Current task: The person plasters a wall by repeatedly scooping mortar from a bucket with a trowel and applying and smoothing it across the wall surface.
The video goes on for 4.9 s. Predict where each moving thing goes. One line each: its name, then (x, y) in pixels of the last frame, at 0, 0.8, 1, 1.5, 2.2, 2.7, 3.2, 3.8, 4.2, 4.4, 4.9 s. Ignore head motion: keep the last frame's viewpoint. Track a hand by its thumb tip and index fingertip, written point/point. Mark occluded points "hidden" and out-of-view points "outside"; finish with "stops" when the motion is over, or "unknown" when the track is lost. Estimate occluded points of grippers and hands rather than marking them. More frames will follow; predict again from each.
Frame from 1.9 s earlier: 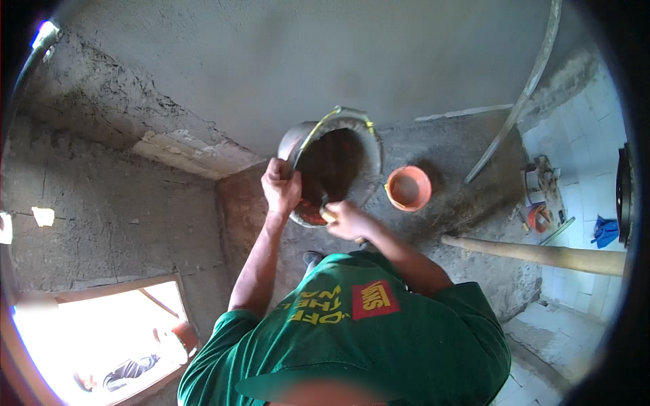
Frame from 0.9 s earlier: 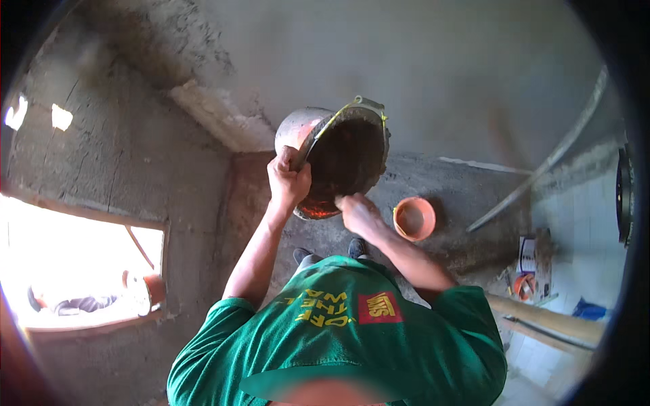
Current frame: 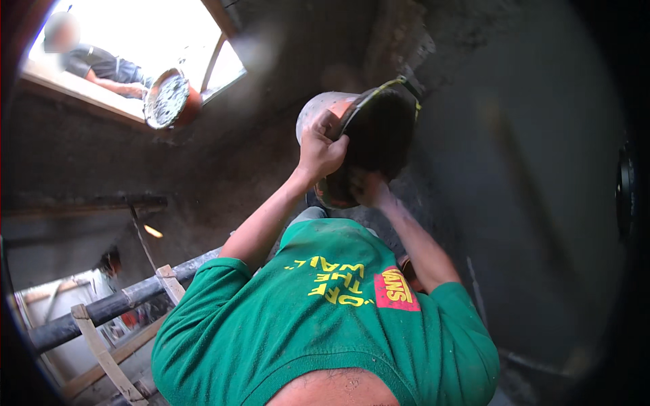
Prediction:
mortar-stained orange bucket with yellow handle: (361, 142) (319, 115) (336, 132) (342, 116) (339, 76) (340, 82) (329, 81) (331, 84) (305, 80) (318, 83) (311, 101)
steel trowel with wooden handle: (353, 181) (426, 59) (489, 38) (416, 134) (343, 115) (355, 97) (350, 110) (331, 139) (357, 117) (351, 128) (340, 147)
left hand: (342, 137)/(339, 132) (299, 135)/(296, 137) (315, 155)/(311, 157) (318, 125)/(315, 122) (277, 82)/(271, 73) (291, 90)/(285, 87) (290, 95)/(284, 94) (286, 120)/(278, 121) (271, 104)/(265, 106) (294, 107)/(290, 109) (285, 116)/(277, 122)
right hand: (353, 185)/(351, 171) (447, 68)/(449, 68) (495, 48)/(496, 52) (436, 145)/(428, 140) (352, 122)/(343, 109) (360, 114)/(349, 100) (352, 125)/(346, 107) (330, 151)/(327, 148) (372, 129)/(363, 108) (368, 130)/(370, 119) (362, 163)/(361, 150)

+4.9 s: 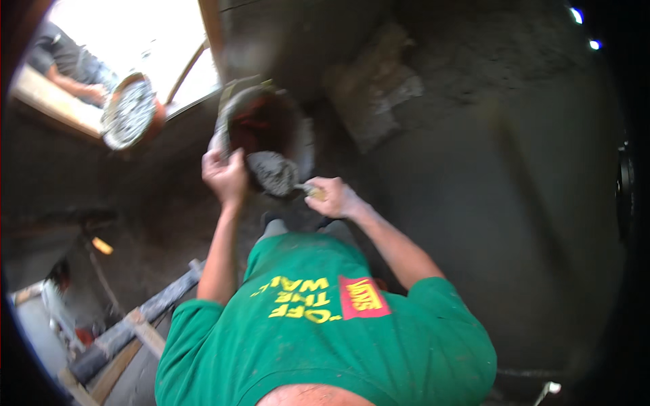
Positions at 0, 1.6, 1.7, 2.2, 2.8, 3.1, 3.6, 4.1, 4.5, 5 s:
mortar-stained orange bucket with yellow handle: (264, 135) (231, 191) (234, 202) (227, 261) (226, 232) (233, 219) (228, 236) (320, 205) (181, 57) (149, 33)
steel trowel with wooden handle: (288, 183) (490, 122) (498, 119) (475, 91) (496, 102) (536, 108) (450, 62) hidden hidden hidden
left hand: (237, 149)/(228, 154) (200, 228)/(195, 229) (205, 232)/(200, 232) (207, 286)/(204, 287) (206, 259)/(201, 260) (209, 241)/(205, 240) (205, 263)/(196, 264) (223, 271)/(218, 272) (77, 73)/(79, 72) (127, 50)/(123, 53)
right hand: (310, 200)/(309, 186) (494, 130)/(497, 135) (501, 127)/(507, 131) (466, 104)/(468, 110) (501, 109)/(504, 115) (542, 117)/(548, 118) (467, 69)/(472, 76) (395, 191)/(395, 195) (385, 200)/(384, 200) (338, 186)/(342, 187)

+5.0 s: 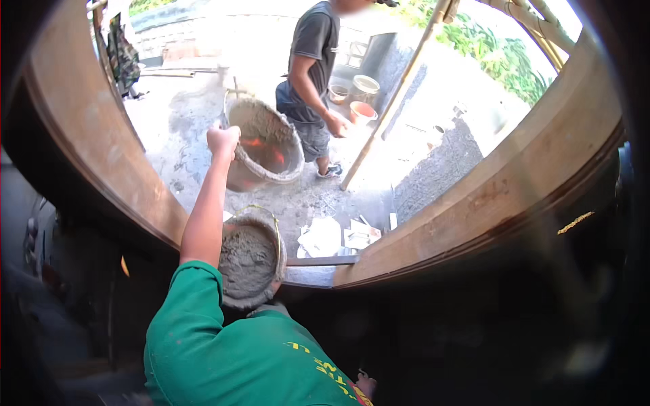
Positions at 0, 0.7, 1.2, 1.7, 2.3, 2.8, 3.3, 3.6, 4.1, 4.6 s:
mortar-stained orange bucket with yellow handle: (261, 144) (258, 179) (278, 166) (278, 166) (278, 166) hidden hidden hidden hidden hidden
mortar-stained orange bucket with yellow handle: (247, 261) (247, 261) (247, 261) (249, 263) (274, 286) (268, 283) (260, 284) (277, 283) stops
steel trowel with wooden handle: hidden hidden (323, 404) (312, 405) outside (223, 372) (250, 283) (280, 309) (268, 289) (278, 279)
left hand: (233, 131)/(228, 130) (238, 174)/(230, 170) (264, 193)/(249, 193) (259, 260)/(232, 251) (256, 270)/(248, 245) (254, 281)/(253, 279) (265, 241)/(267, 244) (204, 229)/(205, 224) (148, 228)/(149, 229) (193, 213)/(194, 213)
right hand: (358, 376)/(361, 377) (336, 400)/(334, 402) outside outside outside (208, 372)/(213, 380) (244, 284)/(245, 292) (283, 313)/(285, 320) (259, 291)/(264, 294) (270, 287)/(278, 291)

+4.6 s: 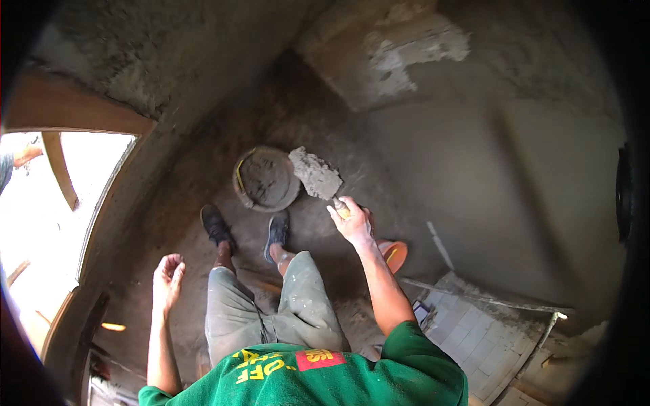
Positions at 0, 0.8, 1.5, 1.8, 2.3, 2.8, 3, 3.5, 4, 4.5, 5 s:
steel trowel with wooden handle: (327, 191) (466, 159) (278, 189) (285, 181) (396, 130) (374, 170) (298, 172) (269, 193) (307, 191) (427, 57) (340, 158)
left hand: (184, 264)/(182, 261) (262, 332)/(252, 333) (254, 326)/(247, 325) (258, 311)/(250, 309) (251, 302)/(244, 301) (272, 327)/(267, 325) (260, 319)/(256, 316) (257, 334)/(255, 332) (254, 315)/(251, 312) (241, 310)/(238, 308) (281, 324)/(278, 323)
right hand: (336, 205)/(342, 199) (470, 164)/(471, 163) (280, 195)/(282, 192) (290, 193)/(293, 188) (418, 136)/(411, 134) (387, 177)/(389, 172) (306, 174)/(309, 173) (267, 197)/(269, 196) (313, 202)/(318, 193) (443, 67)/(435, 65) (356, 162)/(355, 152)

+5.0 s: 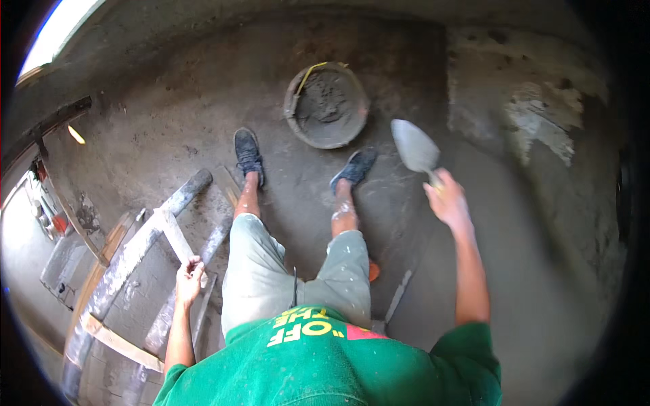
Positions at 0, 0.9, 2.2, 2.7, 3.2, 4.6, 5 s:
steel trowel with wooden handle: (427, 165) (341, 124) hidden hidden hidden (392, 148) (341, 127)
left hand: (203, 267)/(201, 262) (180, 249)/(181, 244) (261, 298)/(259, 294) (264, 275)/(261, 272) (235, 247)/(230, 239) (229, 336)/(219, 325) (156, 250)/(157, 246)
right hand: (438, 189)/(446, 178) (339, 139)/(344, 136) unknown

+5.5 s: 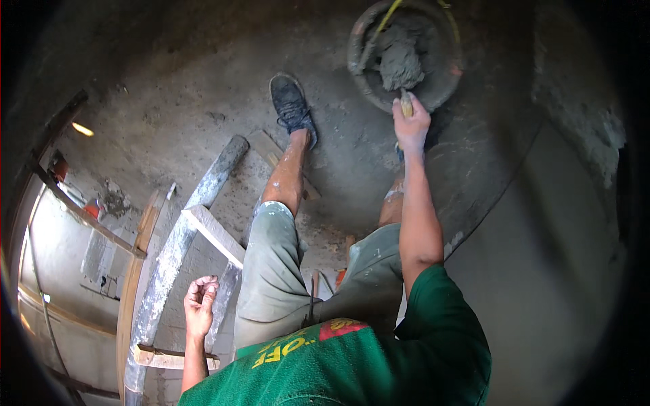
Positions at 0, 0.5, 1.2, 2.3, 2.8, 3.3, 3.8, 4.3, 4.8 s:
mortar-stained orange bucket with yellow handle: (405, 56) (405, 56) (405, 56) (405, 56) (405, 56) (405, 56) (395, 69) (422, 86) (407, 71)
steel trowel with wooden handle: (403, 83) (602, 244) (588, 216) (436, 113) hidden (448, 120) (442, 85) (408, 88) (445, 112)
left hand: (214, 288)/(213, 279) (243, 255)/(241, 241) (272, 268)/(264, 260) (238, 263)/(237, 253) (277, 249)/(275, 242) (320, 67)/(309, 55) (375, 48)/(377, 28) (387, 72)/(389, 51) (331, 58)/(309, 47)
right hand: (400, 99)/(409, 94) (589, 274)/(602, 264) (582, 241)/(587, 230) (447, 137)/(454, 132) unknown

